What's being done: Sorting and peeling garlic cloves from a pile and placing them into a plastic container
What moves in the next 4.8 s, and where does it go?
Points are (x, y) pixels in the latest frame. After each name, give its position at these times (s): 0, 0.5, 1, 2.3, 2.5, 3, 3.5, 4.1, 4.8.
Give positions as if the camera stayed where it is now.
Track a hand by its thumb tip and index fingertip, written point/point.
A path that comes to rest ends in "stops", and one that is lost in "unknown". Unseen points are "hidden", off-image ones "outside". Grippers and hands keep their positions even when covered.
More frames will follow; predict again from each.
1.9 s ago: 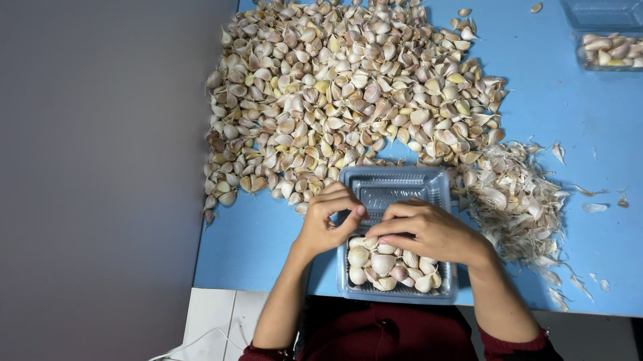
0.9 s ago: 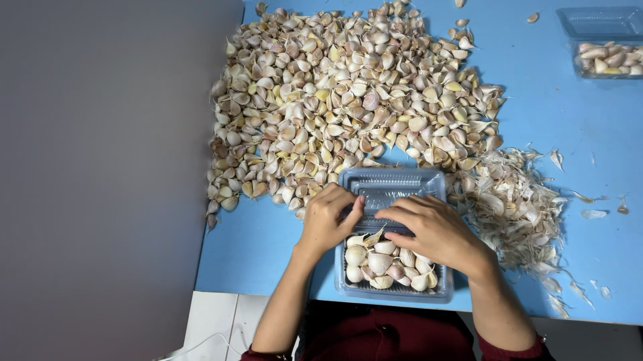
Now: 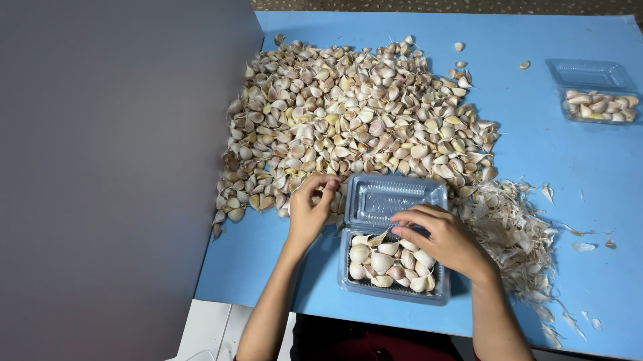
cream garlic clove: hidden hidden hidden (415, 217) (410, 224) hidden hidden (421, 239) (430, 232)
left hand: (334, 181)/(341, 182) (339, 181)/(337, 164) (342, 181)/(340, 161) (387, 224)/(383, 216) (382, 226)/(381, 201) (381, 235)/(389, 216) (373, 223)/(376, 204) (377, 225)/(378, 206) (382, 233)/(387, 214)
right hand: (398, 231)/(390, 218) (393, 194)/(385, 192) (351, 162)/(344, 150) (396, 214)/(388, 203) (392, 223)/(391, 206) (395, 230)/(395, 221) (396, 234)/(400, 223) (395, 232)/(394, 218) (405, 225)/(407, 216)

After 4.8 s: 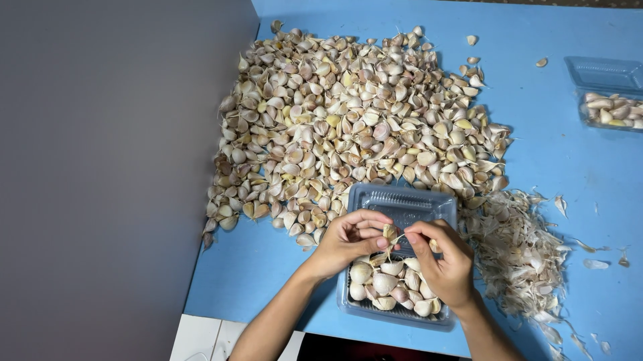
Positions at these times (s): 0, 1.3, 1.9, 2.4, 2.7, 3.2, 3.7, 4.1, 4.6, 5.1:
pale yellowish garlic clove: (390, 232) (392, 238) (389, 235) (380, 222) (376, 217) (371, 210) (377, 216) (390, 223) (392, 234) (385, 229)
cream garlic clove: (435, 246) (428, 251) hidden hidden hidden (483, 228) (486, 227) (482, 230) (477, 235) (471, 239)
left hand: (383, 244)/(389, 223) (385, 249)/(395, 230) (382, 247)/(393, 227) (379, 236)/(381, 212) (374, 231)/(371, 209) (364, 214)/(375, 194) (377, 226)/(383, 206) (385, 242)/(395, 213) (389, 245)/(394, 225) (387, 244)/(389, 222)
right hand: (408, 237)/(410, 228) (396, 245)/(396, 228) (399, 244)/(395, 236) (398, 247)/(396, 239) (399, 247)/(396, 239) (456, 205)/(459, 196) (459, 209)/(463, 193) (396, 241)/(395, 230) (405, 237)/(404, 231) (445, 218)/(447, 210)

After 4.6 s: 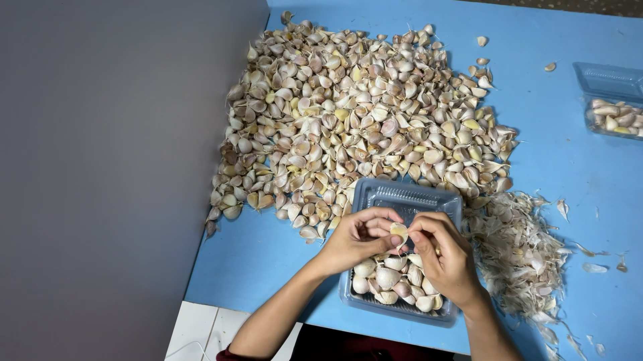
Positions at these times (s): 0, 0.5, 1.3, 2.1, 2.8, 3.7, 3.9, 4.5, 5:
cream garlic clove: (484, 236) (478, 240) (435, 250) (440, 252) (444, 253) (440, 257) (436, 259) (445, 261) (447, 261)
left hand: (395, 243)/(401, 223) (393, 241)/(396, 220) (393, 236)/(389, 226) (391, 230)/(394, 222) (389, 235)/(394, 203) (393, 242)/(397, 221) (399, 249)/(397, 236) (401, 251)/(396, 241) (402, 252)/(398, 244)
right hand: (412, 235)/(411, 229) (452, 218)/(455, 210) (401, 241)/(401, 231) (480, 203)/(486, 205) (409, 241)/(413, 231) (408, 242)/(414, 231) (409, 249)/(411, 228) (411, 250)/(416, 235) (412, 249)/(419, 235)

